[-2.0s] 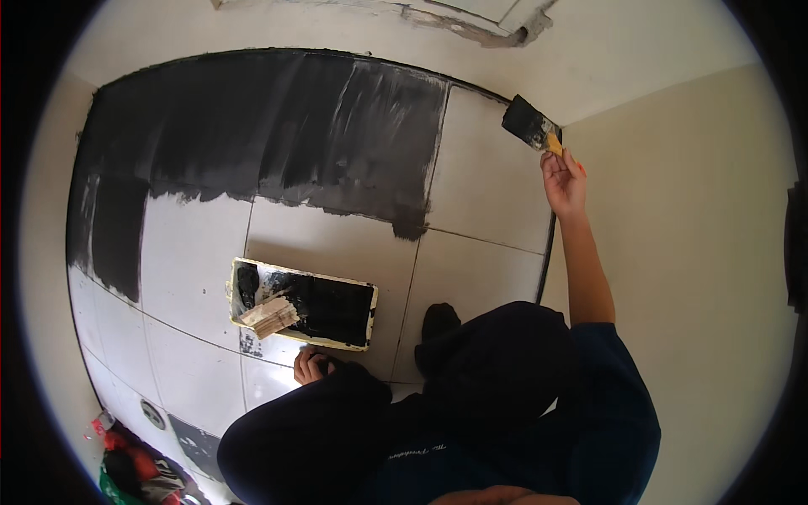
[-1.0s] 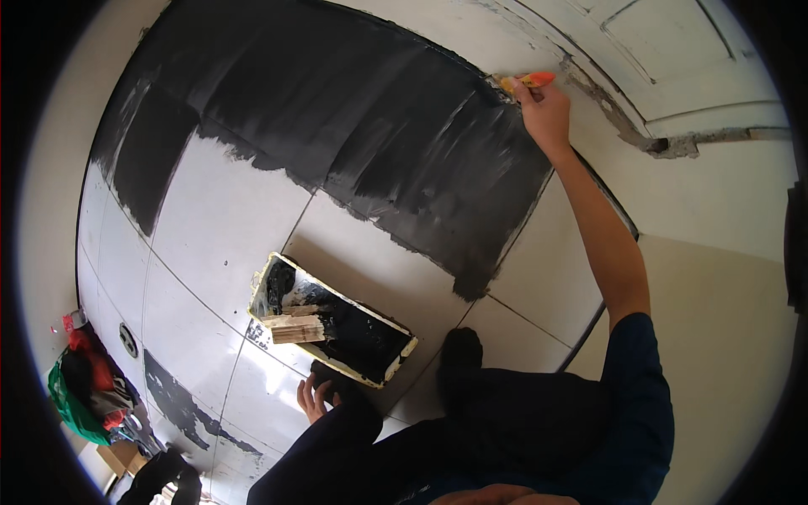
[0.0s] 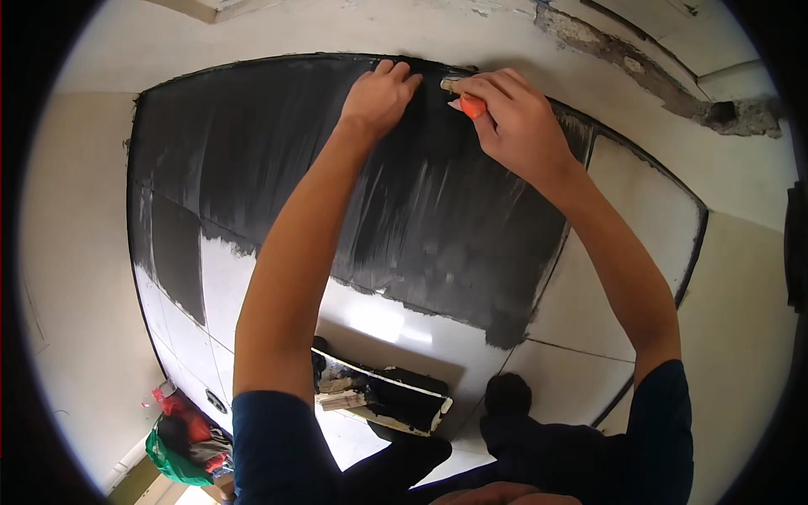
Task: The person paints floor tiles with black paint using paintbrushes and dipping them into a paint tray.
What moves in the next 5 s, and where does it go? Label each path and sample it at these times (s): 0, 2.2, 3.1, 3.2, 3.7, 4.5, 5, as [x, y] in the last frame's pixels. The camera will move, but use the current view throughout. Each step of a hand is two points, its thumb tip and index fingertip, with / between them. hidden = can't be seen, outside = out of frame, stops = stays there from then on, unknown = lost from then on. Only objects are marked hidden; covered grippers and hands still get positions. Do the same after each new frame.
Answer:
paintbrush with orange and yellow handle: [460, 93] [427, 224] [431, 248] [432, 238] [402, 280] [370, 220] [369, 147]
scrap of dried black paint: hidden [223, 392] [258, 369] stops
left hand: [395, 97]/[415, 78] [223, 409]/[215, 405] [302, 390]/[315, 398] [306, 388]/[315, 393] [306, 395]/[314, 395] [366, 416]/[365, 413] [364, 422]/[356, 413]
right hand: [476, 111]/[459, 92] [431, 229]/[420, 217] [434, 261]/[434, 250] [435, 245]/[433, 234] [412, 284]/[407, 276] [374, 223]/[367, 217] [374, 153]/[367, 144]

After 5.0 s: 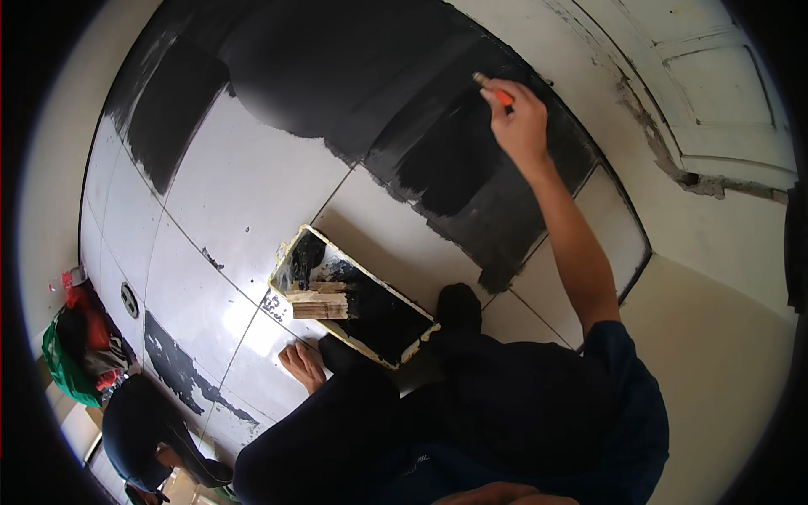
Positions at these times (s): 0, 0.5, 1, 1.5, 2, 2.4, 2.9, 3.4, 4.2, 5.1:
paintbrush with orange and yellow handle: [487, 86] [434, 166] [500, 71] [481, 71] [417, 157] [500, 42] [421, 131] [468, 70] [410, 137] [397, 153]
left hand: [304, 352]/[296, 341] [303, 353]/[302, 347] [306, 355]/[307, 351] stops
right hand: [487, 92]/[489, 83] [437, 171]/[439, 163] [502, 74]/[499, 68] [480, 73]/[482, 69] [418, 166]/[417, 156] [499, 42]/[500, 40] [424, 136]/[424, 129] [467, 75]/[469, 67] [409, 130]/[412, 126] [397, 146]/[400, 144]

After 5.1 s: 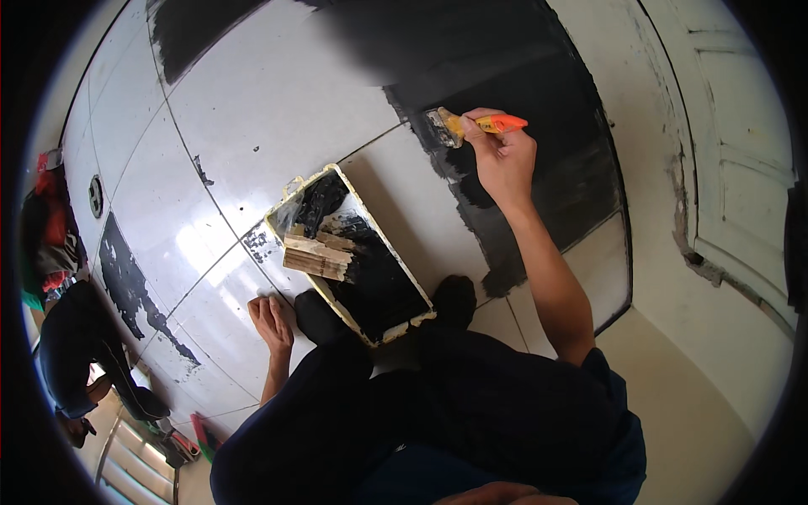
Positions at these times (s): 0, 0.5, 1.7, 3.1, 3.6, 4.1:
paintbrush with orange and yellow handle: [462, 126] [444, 176] [485, 130] [520, 124] [497, 152] [505, 139]
right hand: [467, 120]/[468, 119] [448, 185]/[444, 177] [491, 143]/[487, 131] [518, 133]/[522, 123] [498, 168]/[499, 154] [508, 156]/[508, 144]

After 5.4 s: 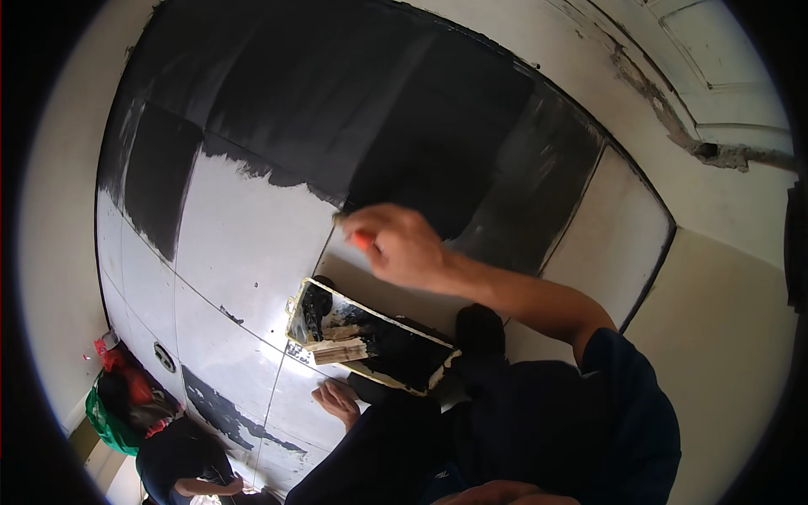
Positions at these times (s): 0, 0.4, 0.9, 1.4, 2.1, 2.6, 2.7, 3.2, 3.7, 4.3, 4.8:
paintbrush with orange and yellow handle: [348, 229] [449, 92] [462, 98] [407, 260] [427, 255] [529, 83] [524, 84] [523, 83] [422, 292] [453, 280] [566, 115]
left hand: [328, 385]/[332, 385] [330, 389]/[332, 389] [327, 385]/[331, 385] [330, 382]/[333, 384] [327, 380]/[331, 383] [328, 380]/[333, 385] [327, 380]/[332, 384] [326, 382]/[330, 382] [332, 379]/[331, 374] [327, 384]/[334, 382] [330, 371]/[339, 368]
right hand: [361, 239]/[351, 235] [465, 105]/[449, 92] [467, 109]/[463, 97] [420, 277]/[408, 268] [440, 277]/[427, 270] [532, 90]/[528, 79] [526, 93]/[522, 81] [530, 93]/[524, 80] [430, 303]/[420, 300] [461, 286]/[457, 279] [564, 120]/[566, 110]

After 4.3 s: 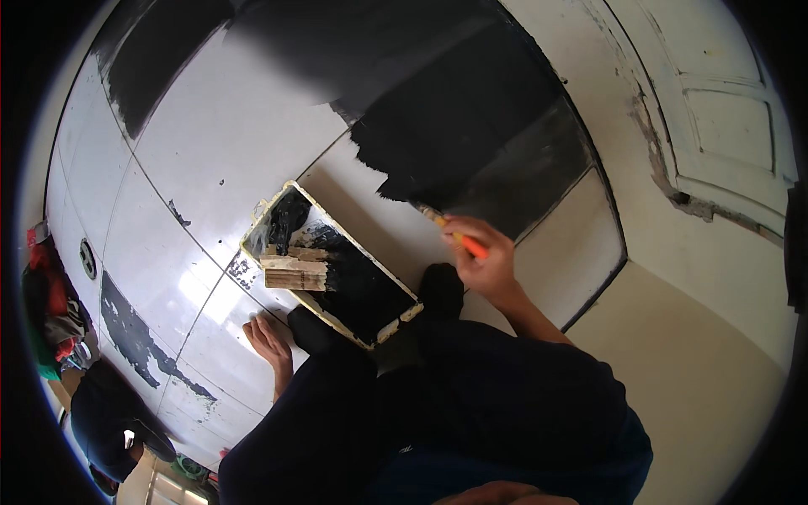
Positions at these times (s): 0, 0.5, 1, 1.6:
paintbrush with orange and yellow handle: [444, 226] [577, 126] [532, 154] [556, 160]
left hand: [260, 321]/[267, 322] [268, 306]/[275, 306] [273, 310]/[278, 306] [278, 310]/[280, 304]
right hand: [450, 235]/[451, 225] [574, 130]/[579, 123] [529, 166]/[532, 154] [566, 157]/[572, 152]

